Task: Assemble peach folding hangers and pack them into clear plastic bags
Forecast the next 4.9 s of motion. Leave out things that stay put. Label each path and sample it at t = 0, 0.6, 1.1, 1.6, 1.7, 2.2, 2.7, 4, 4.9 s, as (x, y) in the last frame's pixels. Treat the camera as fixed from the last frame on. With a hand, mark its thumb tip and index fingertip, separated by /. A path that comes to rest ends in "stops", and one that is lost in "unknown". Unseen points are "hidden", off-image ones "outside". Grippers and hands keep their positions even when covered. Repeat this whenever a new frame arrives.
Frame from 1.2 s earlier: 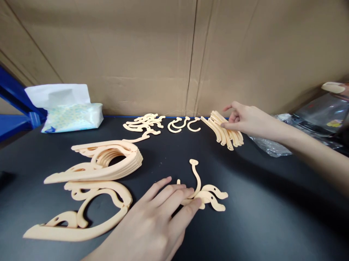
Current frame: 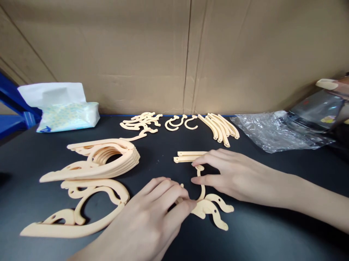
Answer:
peach hanger hook: (203, 189) (215, 164) (224, 143) (221, 146) (220, 145) (217, 148) (213, 161) (220, 152) (216, 156)
peach curved hanger arm: (191, 159) (197, 161) (200, 166) (192, 175) (191, 176) (196, 191) (202, 191) (189, 194) (184, 174)
peach curved hanger arm: (196, 153) (204, 154) stops
left hand: (183, 207)/(198, 208) (184, 193)/(191, 188) (185, 177)/(185, 169) (170, 177)/(186, 173) (167, 178)/(185, 175) (191, 183)/(193, 183) (209, 193)/(208, 196) (197, 186)/(194, 185) (193, 184)/(204, 182)
right hand: (209, 181)/(193, 181) (227, 163)/(225, 169) (228, 151)/(229, 154) (225, 151)/(222, 139) (223, 151)/(219, 149) (218, 162)/(210, 157) (214, 182)/(205, 173) (214, 178)/(215, 177) (213, 187)/(216, 183)

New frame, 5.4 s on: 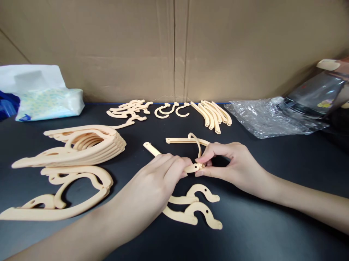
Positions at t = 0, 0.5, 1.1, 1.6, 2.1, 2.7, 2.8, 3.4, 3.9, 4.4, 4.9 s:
peach hanger hook: (198, 144) (204, 142) (192, 127) (174, 122) (173, 121) (175, 131) (175, 134) (180, 143) (176, 140) (185, 142) (189, 149)
peach curved hanger arm: (168, 161) (165, 163) (150, 163) (154, 161) (159, 160) (152, 190) (147, 200) (148, 215) (149, 207) (148, 205) (147, 214)
peach curved hanger arm: (189, 141) (189, 141) (195, 141) (195, 132) (230, 140) (219, 145) (218, 151) (217, 169) (206, 162) (209, 167) (209, 170)
left hand: (174, 175)/(191, 173) (176, 176)/(194, 172) (171, 162)/(184, 147) (170, 155)/(169, 142) (171, 157)/(167, 143) (180, 155)/(174, 163) (182, 157)/(172, 170) (187, 164)/(180, 172) (182, 156)/(177, 169) (187, 161)/(184, 172) (194, 174)/(183, 182)
right hand: (195, 173)/(199, 170) (199, 168)/(203, 173) (206, 146)/(212, 143) (211, 130)/(209, 135) (231, 110)/(228, 115) (204, 148)/(208, 154) (205, 158)/(206, 150) (196, 168)/(190, 162) (195, 170)/(187, 168) (191, 177)/(196, 176) (193, 183)/(195, 183)

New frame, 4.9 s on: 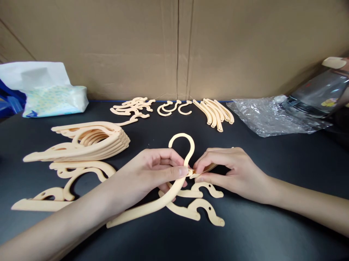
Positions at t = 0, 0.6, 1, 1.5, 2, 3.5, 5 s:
peach hanger hook: (192, 145) (196, 147) (193, 146) (199, 122) (218, 105) (240, 125) (235, 124)
peach curved hanger arm: (153, 206) (159, 203) (159, 201) (182, 166) (189, 144) (206, 152) (198, 160)
peach curved hanger arm: (212, 166) (212, 169) (212, 169) (208, 157) (224, 139) (256, 145) (253, 149)
peach notched hanger extension: (195, 190) (195, 190) (195, 190) (195, 190) (195, 190) (192, 188) (159, 169)
left hand: (197, 169)/(187, 177) (199, 178)/(187, 183) (196, 172)/(185, 181) (191, 167)/(193, 155) (172, 152)/(176, 146) (173, 184)/(186, 183) (173, 168)/(162, 176)
right hand: (196, 178)/(198, 178) (197, 180)/(198, 183) (196, 179)/(198, 178) (199, 157)/(200, 150) (214, 138)/(221, 116) (201, 155)/(191, 150) (200, 164)/(190, 158)

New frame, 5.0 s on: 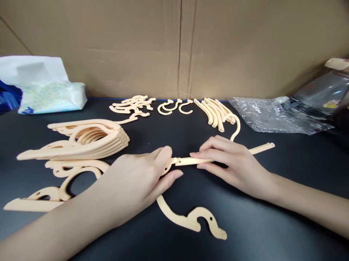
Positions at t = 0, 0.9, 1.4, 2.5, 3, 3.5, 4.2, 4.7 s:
peach hanger hook: (238, 124) (233, 125) (231, 127) (209, 127) (209, 143) (184, 148) (170, 149) (162, 157)
peach curved hanger arm: (199, 160) (199, 166) (199, 168) (197, 165) (184, 177) (164, 157) (156, 166) (139, 156)
peach curved hanger arm: (256, 150) (254, 150) (254, 152) (237, 144) (225, 157) (208, 179) (196, 172) (169, 182)
peach notched hanger extension: (159, 170) (161, 173) (163, 175) (189, 157) (169, 167) (161, 138) (154, 140) (150, 141)
peach notched hanger extension: (191, 220) (191, 220) (191, 220) (191, 220) (191, 220) (191, 220) (219, 199) (228, 189)
left hand: (174, 168)/(162, 176) (181, 172)/(162, 180) (179, 174)/(161, 185) (168, 169)/(188, 158) (162, 179)/(180, 179) (151, 151)/(167, 141) (155, 149)/(153, 157) (147, 148)/(163, 146)
right hand: (201, 164)/(190, 159) (202, 167)/(193, 166) (201, 170)/(195, 169) (207, 170)/(202, 135) (204, 174)/(207, 145) (199, 207)/(190, 166) (222, 182)/(220, 205) (226, 187)/(234, 200)

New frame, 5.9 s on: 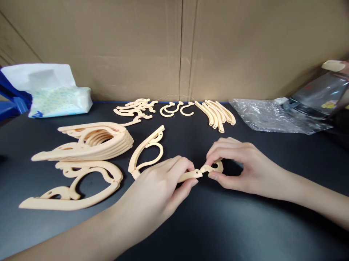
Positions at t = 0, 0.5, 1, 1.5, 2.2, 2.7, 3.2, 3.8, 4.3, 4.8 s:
peach hanger hook: (161, 150) (160, 147) (160, 146) (162, 146) (165, 146) (175, 145) (199, 154) (202, 172) (192, 177) (184, 166)
peach curved hanger arm: (140, 149) (139, 145) (135, 144) (137, 144) (140, 144) (152, 144) (173, 166) (219, 168) (201, 161) (195, 155)
peach curved hanger arm: (174, 179) (176, 177) (176, 180) (177, 181) (181, 182) (202, 182) (213, 169) (205, 196) (196, 198) (191, 187)
peach notched hanger extension: (153, 141) (150, 136) (144, 134) (146, 135) (148, 136) (157, 139) (169, 142) (204, 162) (185, 169) (177, 162)
peach notched hanger extension: (222, 166) (227, 163) (224, 173) (225, 177) (228, 179) (219, 161) (214, 155) (194, 178) (189, 188) (184, 179)
left hand: (191, 178)/(193, 180) (192, 178)/(195, 177) (194, 183)/(194, 186) (193, 183)/(193, 188) (200, 186)/(205, 184) (185, 180)/(197, 176) (182, 173)/(193, 155) (179, 185)/(202, 161) (194, 205)/(197, 151) (191, 189)/(198, 152)
right hand: (210, 173)/(209, 173) (210, 173)/(204, 175) (211, 187)/(207, 186) (208, 188)/(210, 189) (216, 183)/(217, 189) (233, 162)/(222, 177) (223, 160)/(205, 165) (213, 159)/(213, 154) (213, 207)/(190, 171) (205, 194)/(193, 155)

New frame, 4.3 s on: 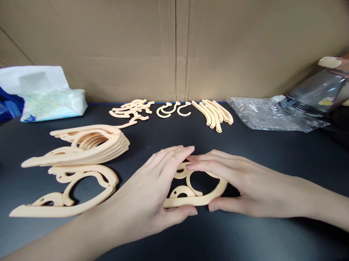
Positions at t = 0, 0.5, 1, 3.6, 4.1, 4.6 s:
peach hanger hook: (189, 179) (181, 168) (177, 167) hidden hidden hidden
peach curved hanger arm: (198, 163) (192, 157) (189, 155) hidden hidden hidden
peach curved hanger arm: (194, 202) (188, 190) (186, 187) hidden hidden (75, 211)
peach notched hanger extension: (182, 172) (174, 164) (171, 163) hidden hidden hidden
peach notched hanger extension: (185, 191) (180, 183) (176, 180) hidden hidden hidden
left hand: (192, 208)/(193, 153) (189, 192)/(195, 154) (186, 189)/(191, 153) unknown
right hand: (211, 209)/(187, 173) (203, 196)/(190, 156) (199, 189)/(193, 154) (201, 181)/(195, 162) stops

